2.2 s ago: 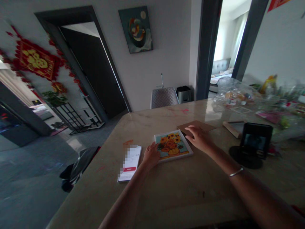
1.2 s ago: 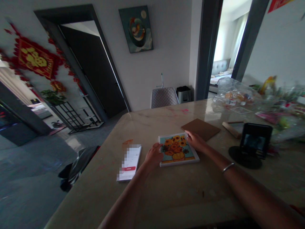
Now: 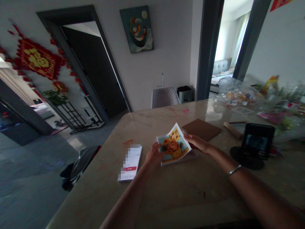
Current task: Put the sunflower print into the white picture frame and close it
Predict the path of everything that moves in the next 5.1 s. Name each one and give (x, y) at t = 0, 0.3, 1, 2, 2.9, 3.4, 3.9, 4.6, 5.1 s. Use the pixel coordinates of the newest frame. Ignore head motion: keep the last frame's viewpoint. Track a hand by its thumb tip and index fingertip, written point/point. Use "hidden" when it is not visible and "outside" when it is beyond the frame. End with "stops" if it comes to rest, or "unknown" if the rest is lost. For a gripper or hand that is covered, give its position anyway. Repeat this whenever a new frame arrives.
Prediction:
sunflower print: (174, 144) (168, 145) (164, 133) (175, 146) stops
left hand: (160, 154)/(161, 145) (158, 139)/(163, 142) (160, 140)/(161, 138) (160, 151)/(160, 143) (162, 153)/(163, 149) (163, 152)/(165, 148) (168, 155)/(165, 147) (163, 151)/(163, 144) (166, 154)/(161, 144)
right hand: (184, 135)/(175, 138) (178, 143)/(169, 141) (176, 141)/(170, 139) (186, 142)/(184, 140) (188, 142)/(186, 142) (188, 144)/(186, 143) (186, 148)/(182, 141) (186, 145)/(181, 140) (194, 138)/(198, 130)

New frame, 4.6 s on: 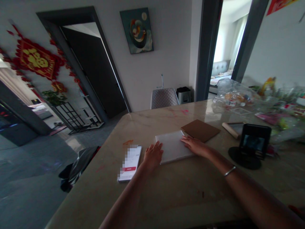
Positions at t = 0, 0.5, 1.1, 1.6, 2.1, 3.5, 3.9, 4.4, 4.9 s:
brown backing board with stand: (200, 130) (200, 130) (200, 129) (192, 119) hidden (174, 144) stops
right hand: (185, 145)/(180, 140) (193, 138)/(197, 131) (195, 135)/(197, 135) (201, 127)/(200, 126) unknown

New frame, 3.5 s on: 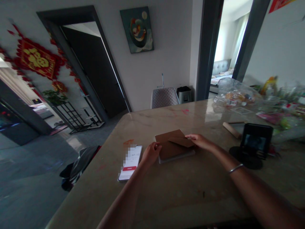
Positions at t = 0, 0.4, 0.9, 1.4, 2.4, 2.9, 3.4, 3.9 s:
right hand: (190, 139)/(184, 138) (189, 141)/(184, 139) (188, 142)/(183, 139) (188, 142)/(183, 140) (187, 144)/(184, 141) (187, 145)/(183, 142) (187, 144)/(183, 138) (185, 143)/(189, 146)

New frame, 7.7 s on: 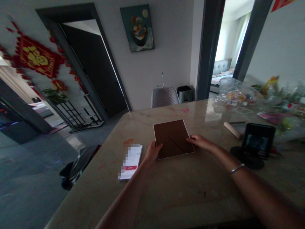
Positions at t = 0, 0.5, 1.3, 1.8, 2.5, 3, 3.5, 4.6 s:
sunflower print: hidden hidden (190, 138) (178, 145) hidden hidden hidden hidden
white picture frame: (173, 139) (169, 140) (190, 139) (178, 145) (175, 148) (178, 165) (175, 148) (176, 149)
brown backing board with stand: (173, 139) (170, 139) hidden hidden (182, 152) (178, 165) (175, 147) (176, 148)
left hand: (163, 144)/(162, 142) (154, 135)/(162, 136) (175, 151)/(175, 145) (166, 146)/(164, 142) (149, 137)/(158, 138) (150, 137)/(155, 138) (160, 141)/(160, 138) (159, 145)/(154, 133)
right hand: (185, 139)/(186, 142) (180, 145)/(177, 141) (198, 124)/(186, 131) (184, 136)/(183, 134) (178, 144)/(171, 139) (181, 142)/(179, 136) (187, 134)/(186, 128) (192, 137)/(189, 127)

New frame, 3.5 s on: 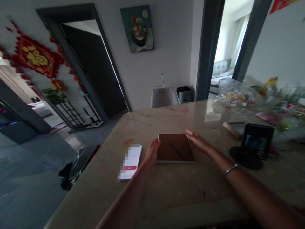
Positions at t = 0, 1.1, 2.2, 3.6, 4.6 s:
left hand: (160, 141)/(160, 138) (159, 146)/(154, 133) (160, 144)/(159, 146) unknown
right hand: (187, 134)/(185, 129) (192, 137)/(189, 127) (190, 141)/(185, 137) (187, 131)/(185, 129) (189, 130)/(192, 145)

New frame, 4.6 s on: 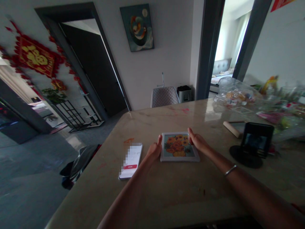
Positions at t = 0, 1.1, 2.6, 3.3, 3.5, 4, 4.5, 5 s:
sunflower print: (179, 146) (181, 136) hidden hidden hidden hidden hidden hidden
white picture frame: (179, 146) (181, 136) (175, 144) (176, 144) (176, 143) (176, 142) (172, 152) (173, 152)
brown backing board with stand: hidden hidden (175, 144) (176, 143) (176, 142) (176, 142) (172, 151) (173, 151)
left hand: (161, 135)/(162, 152) (171, 143)/(170, 139) (163, 144)/(164, 139) (164, 143)/(165, 137) (165, 143)/(166, 137) (164, 142)/(164, 135) (154, 139)/(158, 139) (154, 137)/(159, 138)
right hand: (188, 129)/(192, 143) (191, 124)/(182, 126) (182, 146)/(177, 142) (182, 144)/(179, 138) (181, 142)/(178, 139) (182, 141)/(178, 139) (179, 150)/(175, 145) (177, 153)/(174, 146)

